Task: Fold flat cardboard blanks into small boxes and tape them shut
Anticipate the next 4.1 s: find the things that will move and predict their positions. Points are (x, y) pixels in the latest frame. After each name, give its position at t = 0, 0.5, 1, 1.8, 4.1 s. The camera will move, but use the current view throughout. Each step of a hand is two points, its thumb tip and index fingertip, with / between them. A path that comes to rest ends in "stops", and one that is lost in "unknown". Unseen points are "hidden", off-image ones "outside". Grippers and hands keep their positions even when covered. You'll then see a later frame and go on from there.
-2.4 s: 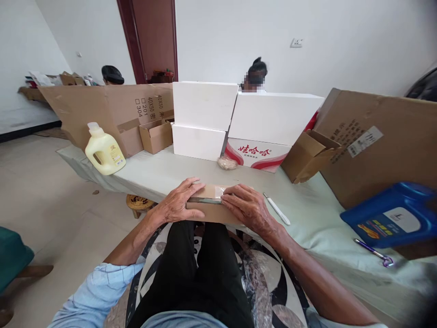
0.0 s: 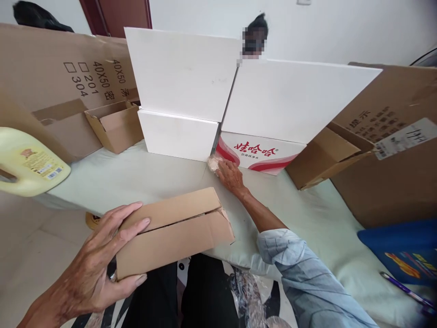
small brown cardboard box: (173, 232) hidden hidden hidden (429, 187)
left hand: (136, 257)/(149, 220) (142, 258)/(150, 217) (137, 264)/(141, 228) (112, 299)/(146, 240) (169, 245)/(168, 238)
right hand: (218, 169)/(217, 162) (214, 175)/(218, 159) (231, 234)/(218, 204) (199, 296)/(181, 260) (401, 204)/(385, 205)

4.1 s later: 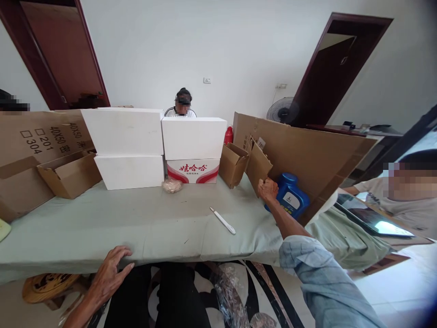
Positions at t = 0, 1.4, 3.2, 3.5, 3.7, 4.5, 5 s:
small brown cardboard box: (258, 168) hidden hidden (242, 164) stops
small brown cardboard box: (70, 175) (70, 175) (149, 232) (156, 271) (161, 263) (162, 230) (146, 233)
left hand: (132, 261)/(131, 258) (90, 208)/(86, 196) (100, 220)/(102, 225) (128, 236)/(127, 238) (127, 236)/(126, 238) (119, 254)/(121, 216) (123, 274)/(113, 228)

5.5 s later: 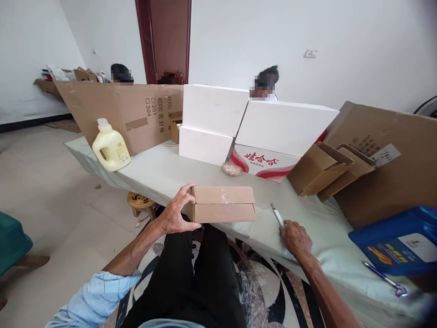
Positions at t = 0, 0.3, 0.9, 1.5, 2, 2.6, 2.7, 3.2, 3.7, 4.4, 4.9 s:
small brown cardboard box: (223, 204) (223, 205) (222, 205) (222, 205) (225, 205) (222, 205) (222, 204) (214, 201) stops
white utility knife: (279, 218) (285, 210) (233, 215) (234, 212) (250, 210) (280, 215) (276, 219) (276, 225) (277, 231) stops
left hand: (197, 224)/(193, 205) (197, 224)/(194, 206) (197, 225)/(194, 206) (196, 225)/(194, 205) (201, 226)/(201, 206) (193, 223)/(197, 198) (192, 223)/(197, 197) (185, 213)/(191, 183) (211, 193)/(215, 191) (213, 192)/(215, 197) (213, 192)/(213, 198)
right hand: (283, 225)/(281, 226) (288, 215)/(282, 220) (245, 222)/(242, 218) (244, 215)/(238, 210) (255, 209)/(253, 208) (282, 216)/(281, 219) (279, 221)/(279, 224) (237, 211)/(237, 195) (224, 206)/(225, 192) (222, 209)/(224, 193) (221, 211)/(225, 193)

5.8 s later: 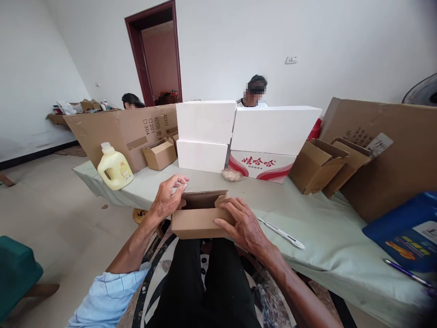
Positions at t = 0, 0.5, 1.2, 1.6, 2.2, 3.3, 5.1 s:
small brown cardboard box: (201, 215) (200, 225) (199, 240) (200, 241) (200, 242) (205, 242) hidden
left hand: (186, 184)/(186, 188) (184, 207)/(183, 213) (199, 223)/(198, 228) (200, 226)/(200, 229) (204, 232)/(203, 233) (202, 231)/(202, 243) (233, 178)/(235, 176)

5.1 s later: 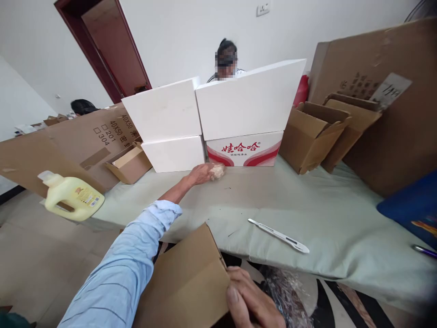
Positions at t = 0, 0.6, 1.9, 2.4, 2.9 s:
small brown cardboard box: hidden (177, 291) (177, 257) (178, 252) (215, 234)
left hand: (211, 174)/(214, 171) (120, 312)/(141, 312) (137, 245)/(126, 229) (147, 227)/(134, 223) (144, 221)/(139, 206)

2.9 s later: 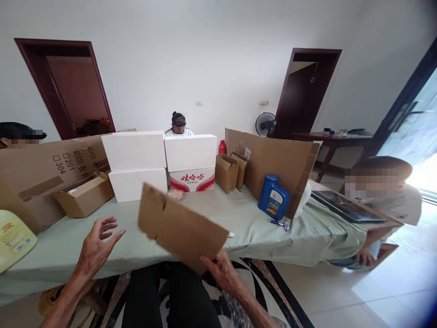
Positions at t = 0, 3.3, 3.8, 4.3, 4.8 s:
small brown cardboard box: (182, 228) hidden hidden hidden (221, 173)
small brown cardboard box: (85, 195) (92, 188) (92, 193) (112, 212) (155, 232)
left hand: (124, 230)/(113, 221) (80, 194)/(67, 182) (74, 202)/(73, 199) (83, 220)/(78, 222) (124, 240)/(124, 245)

